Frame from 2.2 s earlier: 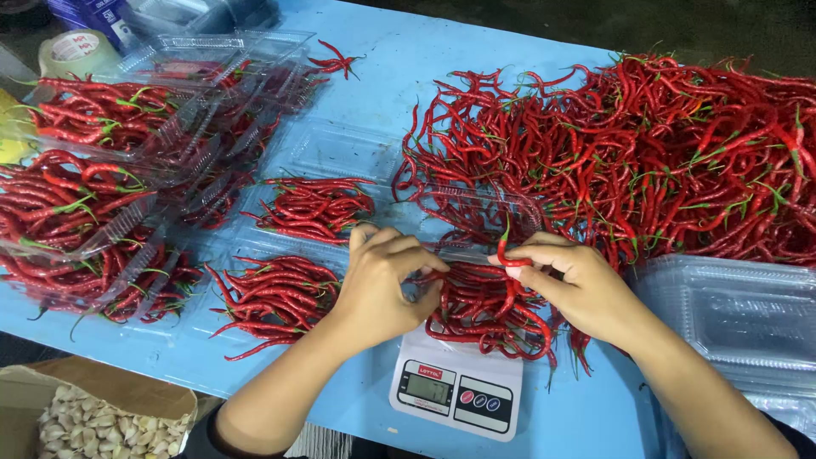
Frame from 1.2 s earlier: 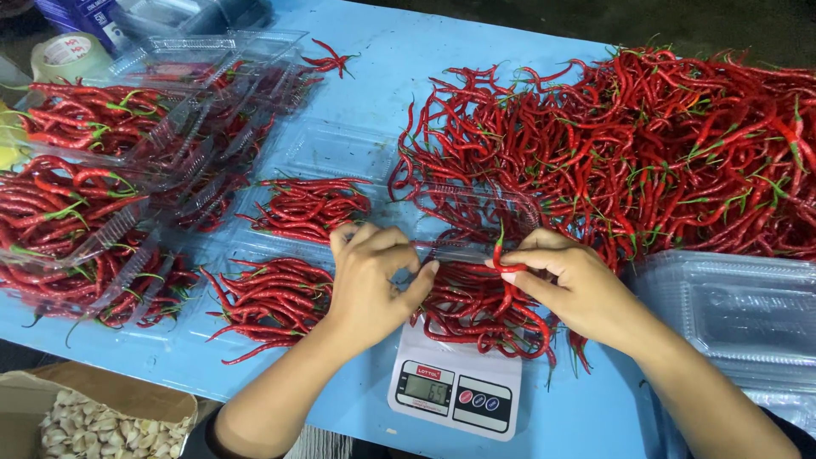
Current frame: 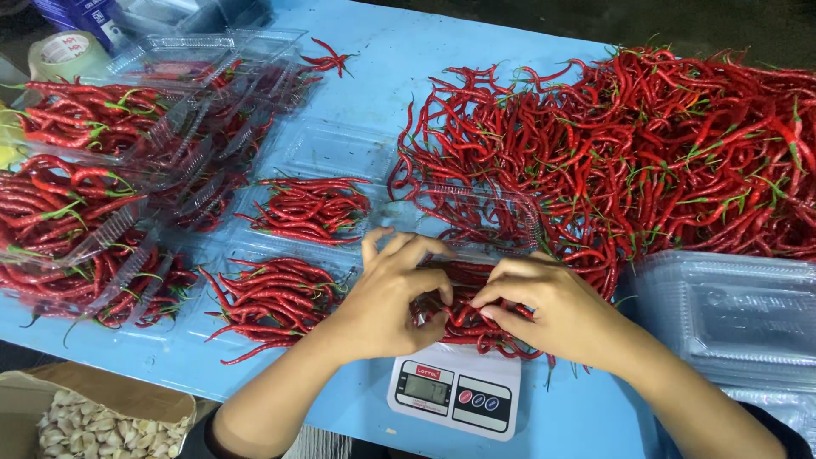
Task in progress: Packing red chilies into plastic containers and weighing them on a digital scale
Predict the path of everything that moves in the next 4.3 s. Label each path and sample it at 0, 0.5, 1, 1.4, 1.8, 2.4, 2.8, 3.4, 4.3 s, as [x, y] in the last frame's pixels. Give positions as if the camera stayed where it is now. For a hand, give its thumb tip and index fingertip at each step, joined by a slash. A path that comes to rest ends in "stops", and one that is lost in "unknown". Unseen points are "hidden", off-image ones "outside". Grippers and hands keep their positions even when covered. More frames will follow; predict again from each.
thin red chili: hidden hidden hidden hidden hidden hidden hidden [577, 210] [502, 278]
left hand: [442, 323]/[440, 306] [459, 326]/[460, 319] [452, 316]/[455, 307] [451, 320]/[458, 310] [444, 314]/[443, 307] [448, 297]/[442, 283] [428, 270]/[431, 261] [416, 263]/[422, 257] [428, 273]/[437, 268]
right hand: [486, 308]/[482, 309] [490, 315]/[488, 313] [488, 306]/[498, 315] [484, 321]/[479, 317] [480, 318]/[471, 313] [503, 288]/[488, 278] [590, 240]/[574, 234] [614, 209]/[606, 210] [539, 276]/[533, 280]

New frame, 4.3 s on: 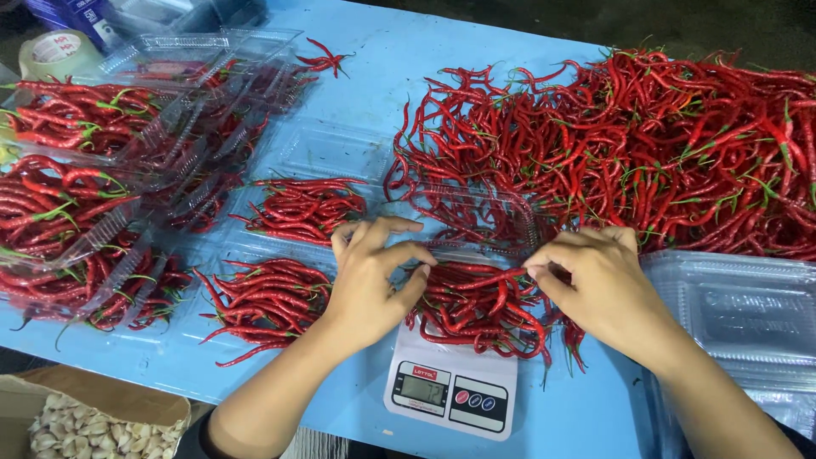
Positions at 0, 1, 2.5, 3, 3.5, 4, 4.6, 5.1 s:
thin red chili: [498, 277] [482, 288] hidden hidden hidden hidden hidden hidden
bright red chili with green stem: hidden hidden hidden [581, 266] [599, 229] [595, 207] [502, 279] [517, 266]
left hand: [424, 272]/[434, 267] [423, 271]/[434, 251] [405, 272]/[402, 222] [407, 263]/[402, 220] [408, 261]/[405, 222] [410, 262]/[409, 226] [450, 285]/[450, 268] [440, 307]/[442, 299]
right hand: [535, 274]/[529, 278] [504, 294]/[502, 292] [563, 287]/[569, 275] [582, 273]/[592, 269] [618, 226]/[621, 235] [625, 200]/[611, 190] [505, 284]/[492, 278] [537, 264]/[528, 246]

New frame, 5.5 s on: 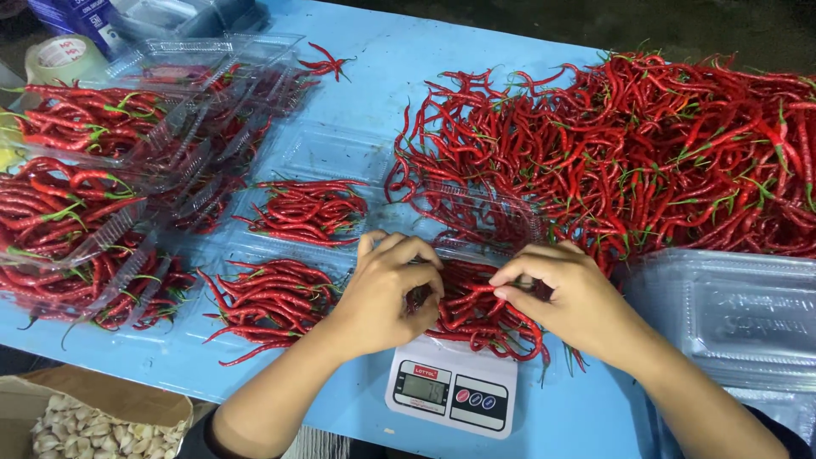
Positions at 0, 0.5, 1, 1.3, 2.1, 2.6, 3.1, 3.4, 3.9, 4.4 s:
bright red chili with green stem: [479, 288] [481, 305] [474, 297] [472, 304] stops
left hand: [436, 303]/[433, 299] [426, 283]/[433, 270] [426, 269]/[432, 265] [450, 291]/[456, 291] [460, 318]/[483, 287] [443, 289]/[449, 259] stops
right hand: [502, 289]/[495, 286] [511, 308]/[506, 304] [492, 298]/[478, 289] [529, 315]/[529, 316] [604, 217]/[599, 210] [584, 228]/[585, 198] [590, 235]/[571, 212] [599, 200]/[590, 191] [636, 186]/[619, 178] [546, 233]/[518, 212]

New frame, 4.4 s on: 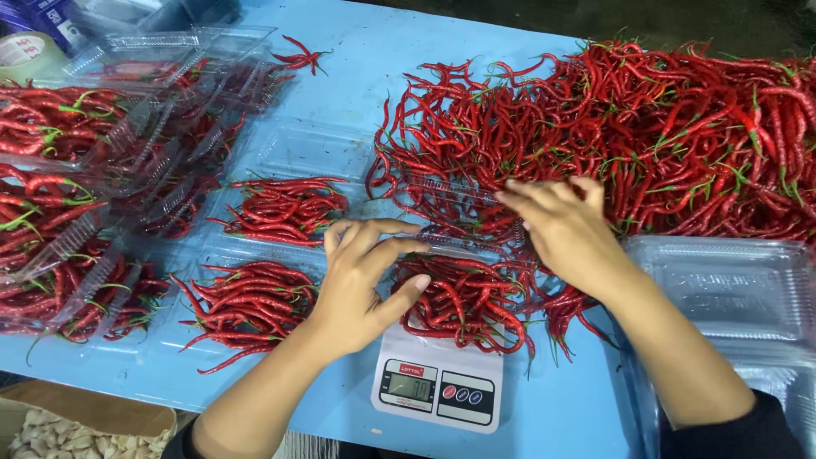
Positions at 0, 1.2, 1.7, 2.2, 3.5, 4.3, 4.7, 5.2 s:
long red chili with green stem: hidden [490, 278] [496, 281] [492, 313] [525, 248] [492, 281] hidden hidden
left hand: [427, 281]/[427, 253] [376, 255]/[389, 241] [425, 284]/[420, 280] [427, 328]/[423, 320] [391, 257]/[393, 236] [388, 253]/[389, 242] [382, 247]/[386, 235] [381, 245]/[385, 234]
right hand: [529, 224]/[500, 204] [495, 300]/[484, 289] [497, 298]/[488, 294] [485, 326]/[491, 317] [506, 261]/[488, 268] [477, 304]/[477, 268] [512, 250]/[508, 222] [547, 238]/[550, 197]

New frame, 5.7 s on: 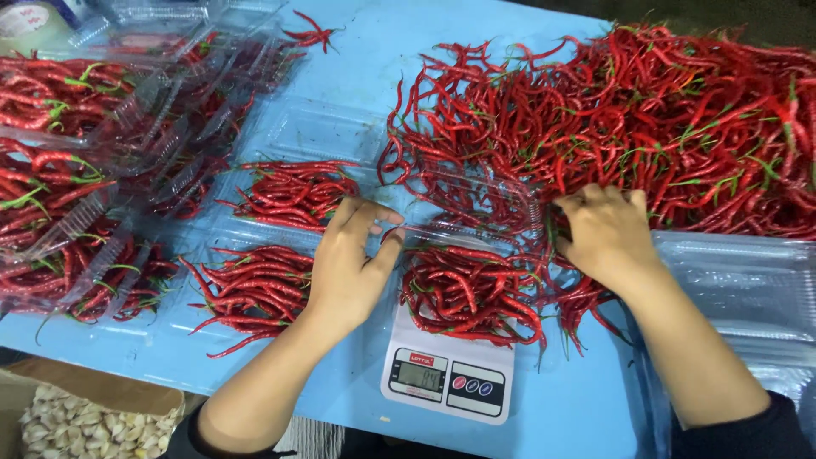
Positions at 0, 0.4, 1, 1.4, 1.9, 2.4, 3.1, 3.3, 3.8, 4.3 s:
curly red chili: hidden [578, 189] [495, 223] [499, 211] [513, 258] hidden hidden hidden hidden hidden
left hand: [396, 236]/[398, 224] [398, 236]/[402, 227] [402, 238]/[404, 226] [413, 245]/[417, 234] [404, 238]/[408, 229] stops
right hand: [553, 241]/[559, 206] [592, 192]/[586, 173] [518, 257]/[497, 241] [539, 234]/[525, 225] [530, 257]/[514, 250] [534, 242]/[525, 237] [567, 211]/[555, 203] [605, 191]/[597, 179] [581, 200]/[569, 174] [562, 202]/[559, 193]

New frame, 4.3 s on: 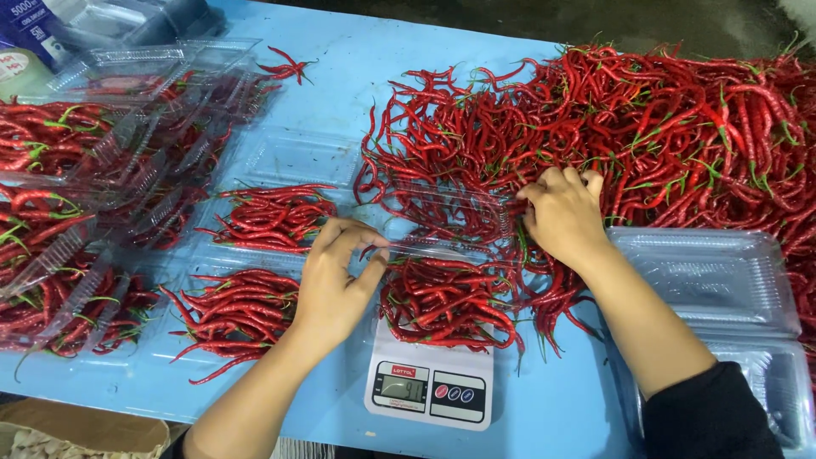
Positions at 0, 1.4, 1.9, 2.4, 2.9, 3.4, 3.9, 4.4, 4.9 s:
slender red chili: hidden hidden [434, 267] [431, 266] [425, 250] [426, 250] [426, 259] stops
left hand: [379, 253]/[384, 247] [384, 255]/[387, 245] [429, 293]/[431, 269] [414, 270]/[417, 266] [388, 251]/[388, 249] [396, 262]/[399, 254] [388, 255]/[397, 252] [402, 272]/[405, 265] [402, 264]/[405, 260]
right hand: [530, 211]/[527, 202] [532, 182]/[537, 184] [452, 262]/[444, 254] [451, 273]/[435, 255] [453, 256]/[448, 231] [458, 253]/[456, 230] [486, 221]/[485, 215] [478, 231]/[482, 221] [477, 234]/[476, 222]

